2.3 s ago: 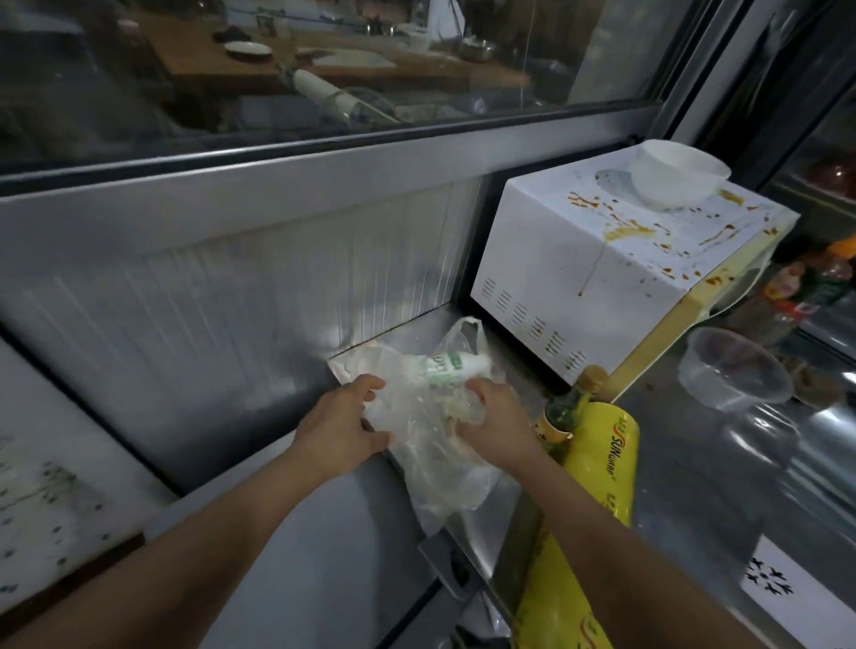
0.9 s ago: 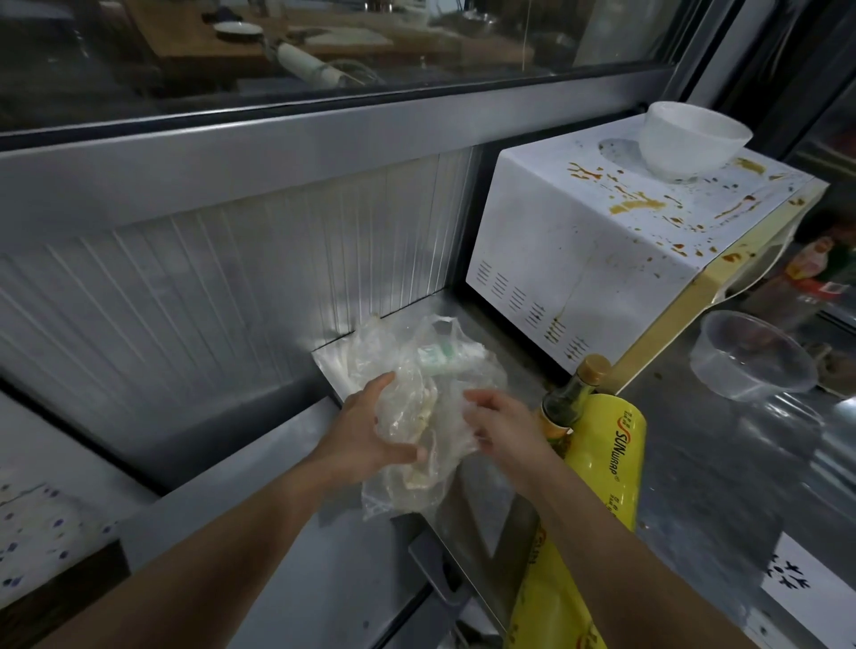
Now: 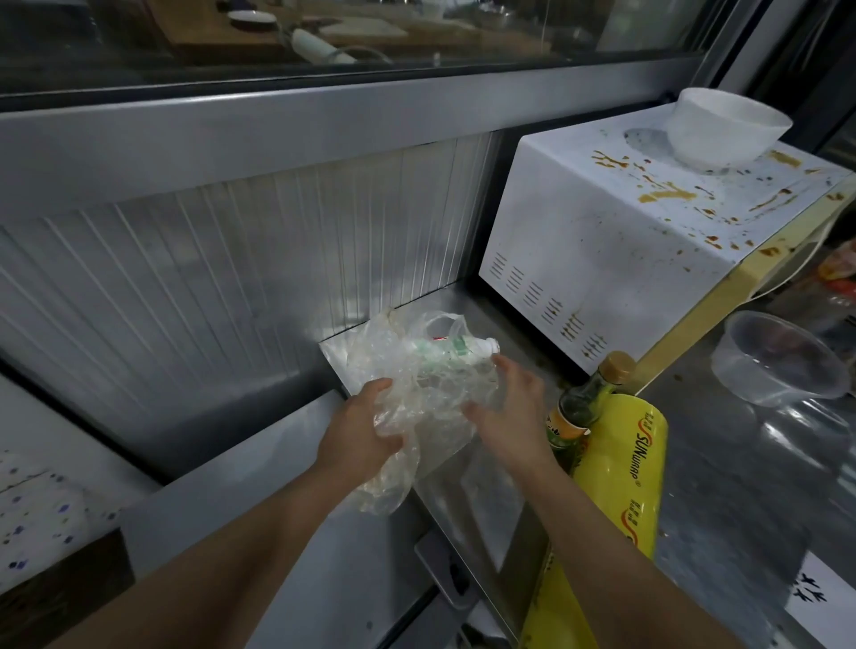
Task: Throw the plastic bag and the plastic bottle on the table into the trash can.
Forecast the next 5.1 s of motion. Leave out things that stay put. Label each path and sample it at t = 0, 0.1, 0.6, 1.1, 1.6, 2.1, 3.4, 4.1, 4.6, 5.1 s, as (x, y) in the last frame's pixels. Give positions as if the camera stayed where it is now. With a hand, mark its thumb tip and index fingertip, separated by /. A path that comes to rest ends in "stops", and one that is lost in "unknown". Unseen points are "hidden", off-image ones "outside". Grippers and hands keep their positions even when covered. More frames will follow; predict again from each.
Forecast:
clear plastic bag: (408, 408) (405, 406) (400, 414) (367, 365) (343, 362) (346, 370) hidden hidden hidden hidden
left hand: (406, 435)/(391, 378) (407, 436)/(392, 377) (399, 422)/(401, 410) (365, 371)/(360, 363) (342, 364)/(336, 358) (342, 366)/(336, 366) unknown
right hand: (463, 400)/(484, 353) (445, 412)/(459, 360) (416, 429)/(394, 421) (438, 379)/(441, 338) (448, 372)/(444, 323) (449, 370)/(453, 334) unknown

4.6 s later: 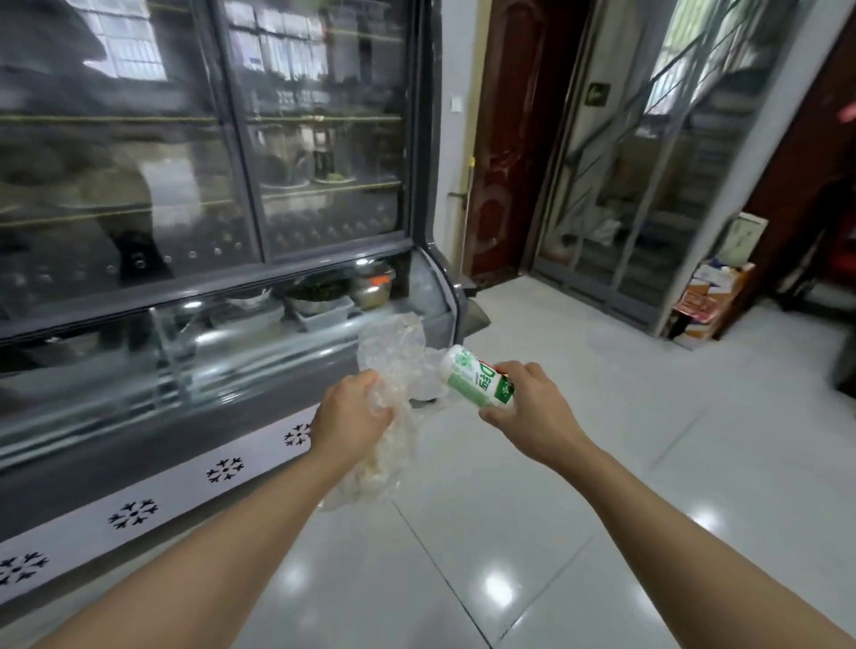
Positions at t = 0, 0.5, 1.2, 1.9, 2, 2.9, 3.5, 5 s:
clear plastic bag: (391, 404) (507, 312) (539, 248) (513, 208) (510, 206) (462, 214) (448, 235) (445, 314)
white plastic bottle with green label: (483, 380) (577, 299) (581, 235) (540, 200) (535, 196) (479, 203) (455, 223) (444, 295)
left hand: (391, 405)/(382, 401) (507, 314)/(502, 308) (536, 248)/(534, 243) (509, 211)/(510, 206) (507, 207)/(506, 205) (461, 213)/(457, 214) (447, 233)/(440, 235) (443, 311)/(433, 313)
right hand: (481, 403)/(492, 364) (574, 315)/(584, 292) (578, 246)/(581, 233) (539, 210)/(540, 200) (534, 206)/(534, 196) (480, 211)/(477, 206) (458, 229)/(453, 227) (448, 298)/(444, 297)

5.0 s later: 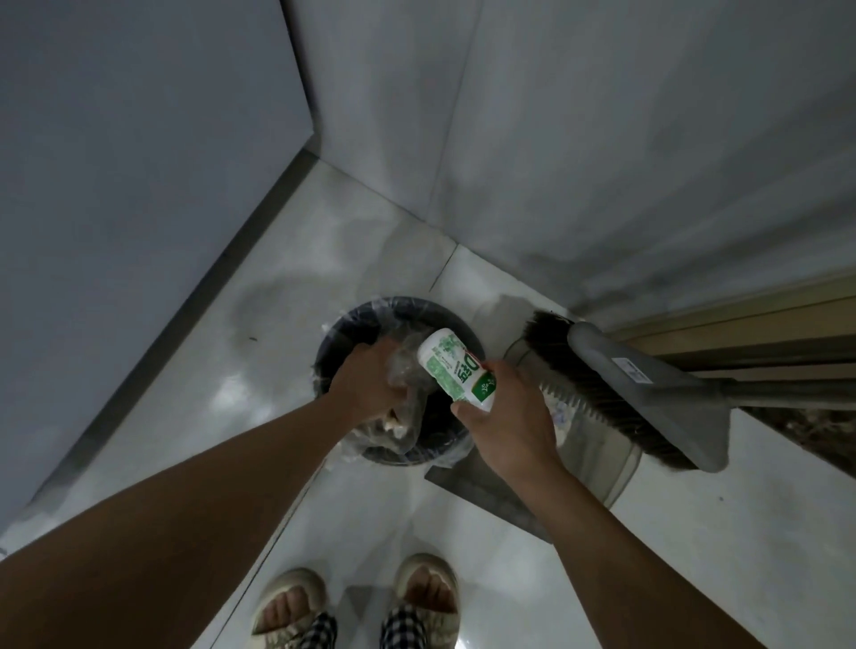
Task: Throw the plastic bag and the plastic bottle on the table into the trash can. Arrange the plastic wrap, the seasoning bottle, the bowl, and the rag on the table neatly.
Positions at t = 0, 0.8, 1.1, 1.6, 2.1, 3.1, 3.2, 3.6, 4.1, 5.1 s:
clear plastic bag: (405, 399) (363, 414) (363, 414) (363, 414) hidden hidden hidden hidden hidden hidden
white plastic bottle with green label: (461, 372) (379, 372) (375, 376) (373, 410) (373, 410) hidden hidden hidden hidden hidden
left hand: (408, 390)/(396, 341) (316, 408)/(313, 356) (314, 410)/(310, 347) unknown
right hand: (451, 402)/(478, 367) (377, 398)/(403, 359) (378, 406)/(411, 348) (335, 506)/(444, 262) unknown

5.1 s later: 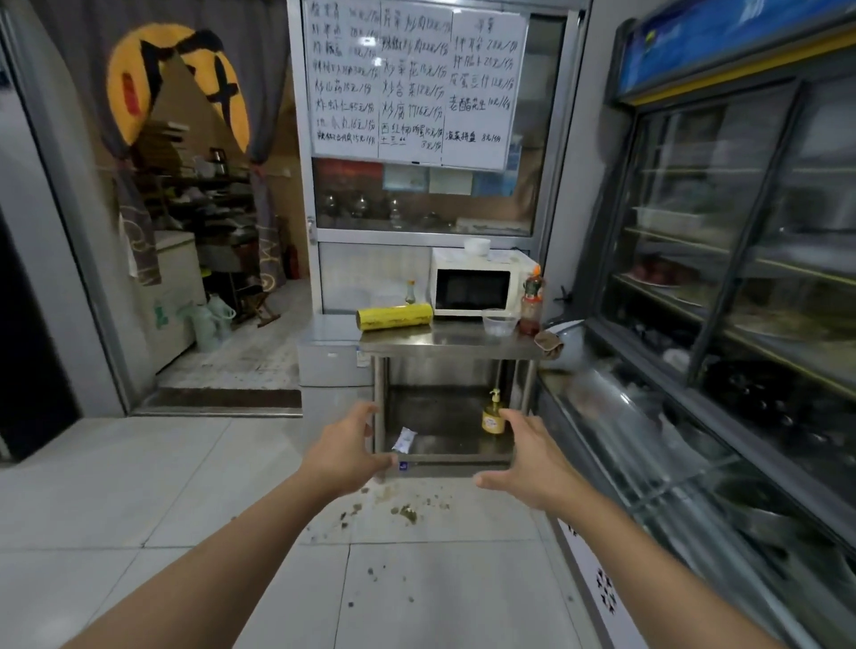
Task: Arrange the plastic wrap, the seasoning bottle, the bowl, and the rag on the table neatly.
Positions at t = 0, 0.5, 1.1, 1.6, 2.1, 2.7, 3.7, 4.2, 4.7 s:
yellow plastic wrap roll: (395, 317) (395, 317) (395, 317) (395, 317) (395, 317) (395, 317) (384, 312) (376, 291) (395, 289)
left hand: (397, 453)/(378, 402) (358, 373)/(349, 343) (308, 328)/(303, 309) (288, 308)/(292, 292) (321, 301)/(326, 289) (349, 313)/(362, 303) (353, 304)/(368, 294) (356, 268)/(361, 268) (385, 255)/(395, 250)
right hand: (469, 475)/(498, 402) (405, 372)/(424, 334) (340, 325)/(360, 299) (315, 309)/(339, 288) (340, 299)/(360, 284) (351, 316)/(375, 303) (349, 318)/(370, 298) (347, 281)/(367, 267) (378, 263)/(397, 253)

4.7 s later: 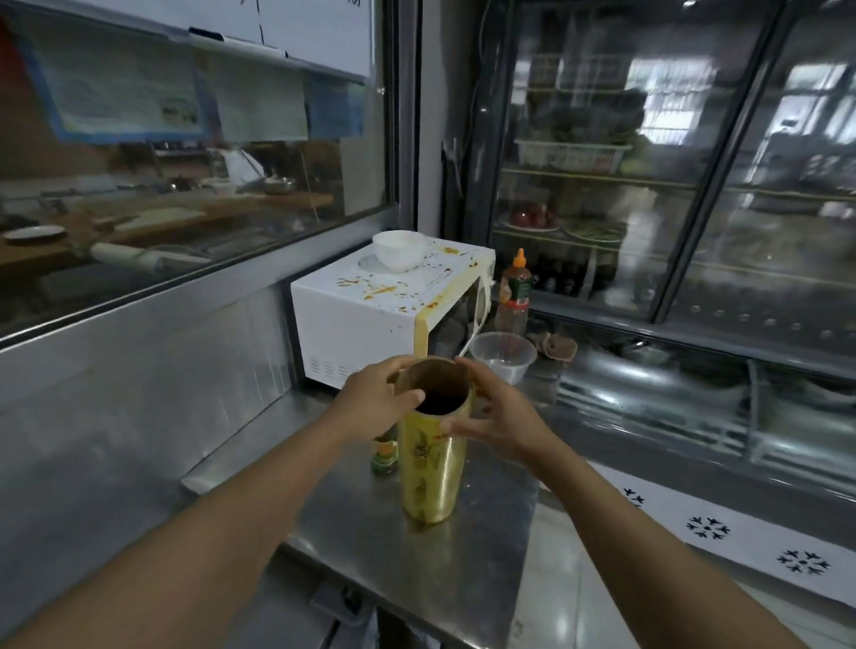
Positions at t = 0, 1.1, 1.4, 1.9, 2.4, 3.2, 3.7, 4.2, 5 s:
yellow plastic wrap roll: (433, 446) (434, 429) (434, 427) (354, 413) (278, 362) (290, 350) (289, 351) (294, 348) (289, 337)
left hand: (422, 388)/(424, 354) (442, 424)/(417, 370) (453, 429)/(418, 377) (363, 409)/(334, 359) (275, 358)/(251, 316) (297, 339)/(261, 316) (294, 340)/(257, 327) (299, 337)/(263, 325) (301, 366)/(265, 338)
right hand: (438, 428)/(452, 359) (418, 381)/(444, 315) (416, 385)/(436, 317) (320, 353)/(349, 285) (233, 309)/(266, 263) (263, 301)/(283, 264) (263, 309)/(285, 261) (271, 307)/(290, 259) (306, 330)/(322, 278)

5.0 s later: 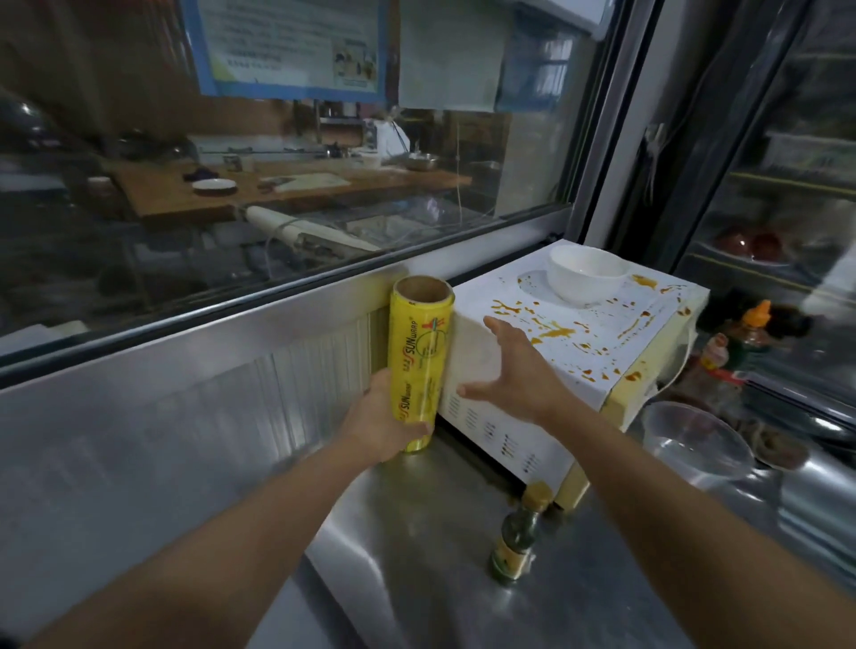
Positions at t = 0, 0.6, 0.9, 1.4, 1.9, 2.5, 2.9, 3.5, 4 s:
small green glass seasoning bottle: (519, 535) (519, 535) (519, 535) (519, 522) (426, 461) (373, 414) (372, 408) (372, 420) (372, 420)
left hand: (432, 425)/(393, 371) (513, 578)/(463, 471) (533, 595)/(492, 507) (535, 558)/(510, 522) (446, 482)/(419, 455) (391, 430)/(367, 412) (391, 425)/(366, 408) (467, 472)/(435, 433) (735, 591)/(664, 512)
right hand: (452, 387)/(485, 312) (538, 546)/(584, 446) (548, 569)/(582, 477) (543, 565)/(560, 478) (463, 497)/(485, 428) (409, 466)/(430, 412) (421, 468)/(446, 414) (505, 529)/(541, 451) outside/(837, 565)

